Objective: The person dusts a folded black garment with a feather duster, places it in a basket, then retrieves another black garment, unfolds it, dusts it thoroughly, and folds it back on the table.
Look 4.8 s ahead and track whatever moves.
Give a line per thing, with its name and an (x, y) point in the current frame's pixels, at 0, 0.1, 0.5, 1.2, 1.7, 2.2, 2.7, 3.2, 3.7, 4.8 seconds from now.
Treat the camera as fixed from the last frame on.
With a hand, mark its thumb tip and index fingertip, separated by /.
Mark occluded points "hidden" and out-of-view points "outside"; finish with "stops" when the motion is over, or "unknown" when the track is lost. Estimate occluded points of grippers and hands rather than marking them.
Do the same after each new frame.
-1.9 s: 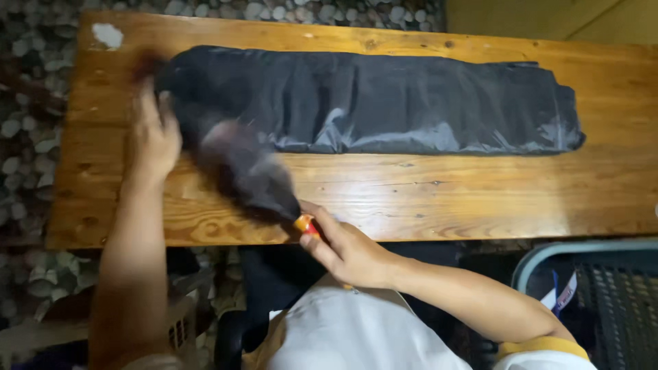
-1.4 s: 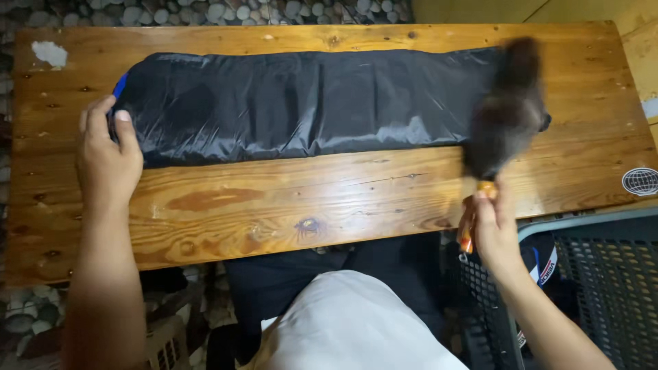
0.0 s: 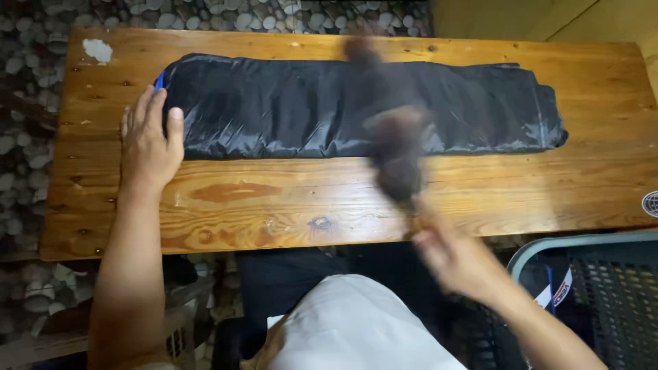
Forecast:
feather duster with orange handle: (396, 144) (303, 181) (297, 148) (612, 90) (621, 90) stops
black garment with blue trim: (355, 108) (359, 107) (360, 107) (358, 107) (358, 107) (363, 113) (372, 119) (363, 118) (375, 113) (347, 112)
left hand: (175, 112)/(164, 91) (160, 111)/(151, 86) (189, 123)/(162, 93) (180, 103)/(139, 80) (188, 86)/(170, 100) (165, 77)/(151, 82) (164, 95)/(151, 87) (187, 97)/(171, 78) (353, 171)/(352, 125) (501, 79)/(496, 67)
right hand: (420, 241)/(417, 197) (375, 263)/(357, 223) (363, 223)/(349, 187) (593, 147)/(615, 146) (545, 100)/(552, 104) (546, 107)/(550, 119) (546, 118)/(549, 118) (556, 121)/(558, 108) (656, 79)/(578, 67) (469, 143)/(482, 128)

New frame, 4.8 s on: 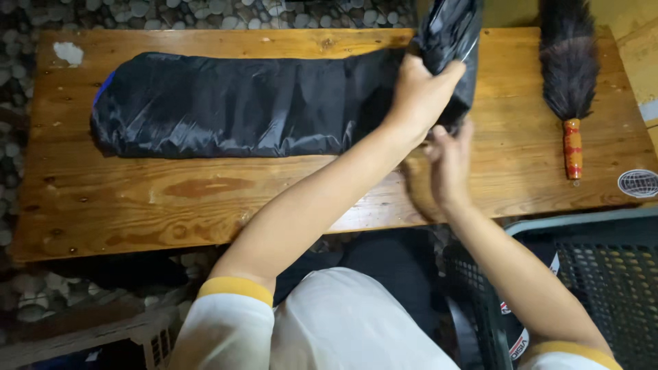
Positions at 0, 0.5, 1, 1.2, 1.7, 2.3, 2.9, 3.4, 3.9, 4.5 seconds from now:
feather duster with orange handle: (569, 77) (569, 77) (569, 77) (569, 77) (554, 68) (550, 85) (226, 133) (520, 99) (270, 122) (516, 91)
black garment with blue trim: (314, 105) (338, 81) (319, 45) (310, 101) (332, 102) (329, 102) (330, 100) (323, 104) (333, 104) (326, 106)
right hand: (436, 130)/(448, 115) (372, 99)/(377, 98) (507, 92)/(505, 43) (462, 139)/(454, 95) (521, 117)/(530, 98) (535, 124)/(536, 130) (314, 236)/(298, 195) (492, 184)/(516, 159) (321, 224)/(309, 183) (491, 175)/(506, 156)

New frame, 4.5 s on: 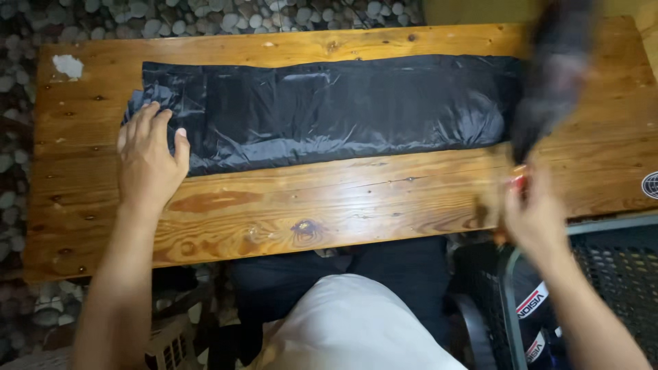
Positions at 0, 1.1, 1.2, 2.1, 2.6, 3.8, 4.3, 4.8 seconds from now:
feather duster with orange handle: (545, 103) (469, 82) hidden (466, 155) (301, 190) (335, 159) (291, 180) (458, 151)
black garment with blue trim: (334, 111) (338, 106) (338, 96) (333, 135) (339, 126) (372, 123) (349, 123) (336, 125)
left hand: (180, 132)/(168, 114) (318, 64)/(310, 60) (320, 50)/(313, 47) (339, 245)/(325, 209) (267, 172)/(242, 128) (196, 127)/(181, 99) (133, 65)/(145, 55) (242, 71)/(242, 47)
right hand: (509, 183)/(525, 161) (426, 147)/(421, 148) (426, 138)/(420, 138) (494, 230)/(495, 208) (371, 270)/(371, 225) (356, 260)/(358, 211) (352, 266)/(346, 222) (440, 241)/(456, 214)

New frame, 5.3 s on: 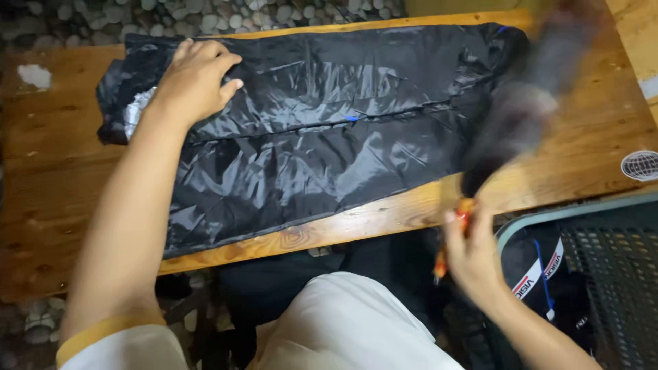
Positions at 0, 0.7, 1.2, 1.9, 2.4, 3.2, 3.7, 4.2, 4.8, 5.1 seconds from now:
feather duster with orange handle: (509, 128) (294, 250) (411, 128) (258, 210) (213, 236) (479, 135) (509, 136) (513, 129) (457, 93) (290, 194)
black garment with blue trim: (321, 125) (330, 125) (312, 128) (326, 120) (332, 116) (324, 123) (326, 119) (322, 120) (321, 123) (323, 118)
left hand: (239, 84)/(239, 58) (228, 77)/(216, 70) (237, 211)/(237, 196) (224, 221)/(219, 205) (208, 249)/(189, 225) (260, 106)/(253, 70) (291, 79)/(286, 65) (291, 80)/(287, 65) (307, 223)/(289, 175) (303, 226)/(282, 219)
right hand: (450, 218)/(464, 197) (390, 297)/(361, 262) (459, 220)/(459, 185) (331, 273)/(311, 239) (313, 272)/(295, 231) (482, 203)/(471, 203) (491, 212)/(486, 206) (499, 209)/(499, 197) (488, 188)/(500, 153) (376, 248)/(361, 214)

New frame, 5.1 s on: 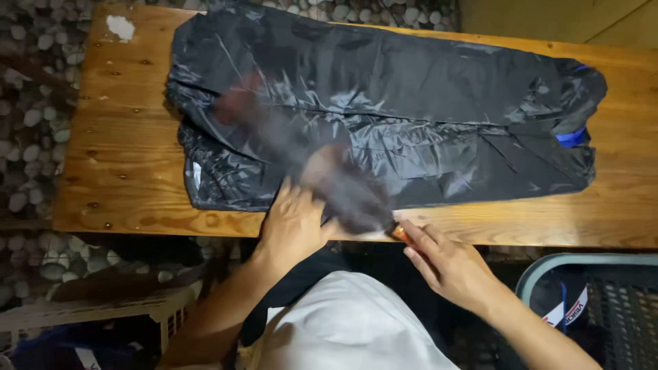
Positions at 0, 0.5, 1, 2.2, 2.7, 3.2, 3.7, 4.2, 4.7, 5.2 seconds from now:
feather duster with orange handle: (334, 185) (287, 193) (503, 142) (558, 153) (622, 152) (625, 118) (623, 117) (626, 119) (640, 116) (593, 112)
black garment with blue trim: (380, 118) (382, 117) (377, 118) (385, 120) (377, 120) (372, 122) (371, 121) (395, 123) (381, 124) (378, 122)
left hand: (339, 219)/(319, 208) (343, 211)/(336, 169) (346, 210)/(335, 170) (341, 211)/(332, 168) (375, 70)/(372, 42) (380, 50)/(377, 36) (388, 42)/(387, 28) (393, 114)/(404, 98) (379, 194)/(376, 150) (363, 192)/(368, 155)
right hand: (410, 255)/(401, 218) (385, 250)/(376, 212) (483, 252)/(504, 217) (531, 232)/(541, 211) (588, 224)/(594, 210) (602, 187)/(617, 179) (595, 184)/(612, 180) (601, 185)/(611, 196) (614, 183)/(615, 185) (543, 227)/(573, 191)

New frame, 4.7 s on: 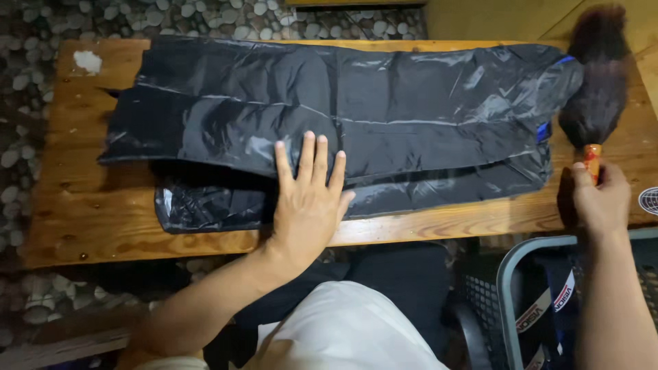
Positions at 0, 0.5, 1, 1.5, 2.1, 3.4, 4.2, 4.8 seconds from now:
feather duster with orange handle: (594, 101) (540, 99) (413, 133) (409, 133) (380, 137) (349, 162) (480, 124) (315, 136)
black garment with blue trim: (350, 128) (346, 127) (347, 129) (347, 129) (341, 128) (358, 115) (345, 131) (363, 132)
left hand: (353, 196)/(345, 154) (339, 195)/(339, 159) (175, 137)/(148, 77) (141, 148)/(151, 148) (221, 152)/(222, 137) (201, 142)/(219, 118) (312, 112)/(284, 92) (294, 194)/(278, 146)
right hand: (580, 166)/(582, 168) (510, 211)/(534, 174) (438, 226)/(440, 188) (430, 230)/(435, 190) (378, 251)/(386, 204) (421, 274)/(419, 225) (475, 238)/(495, 197) (363, 218)/(358, 171)

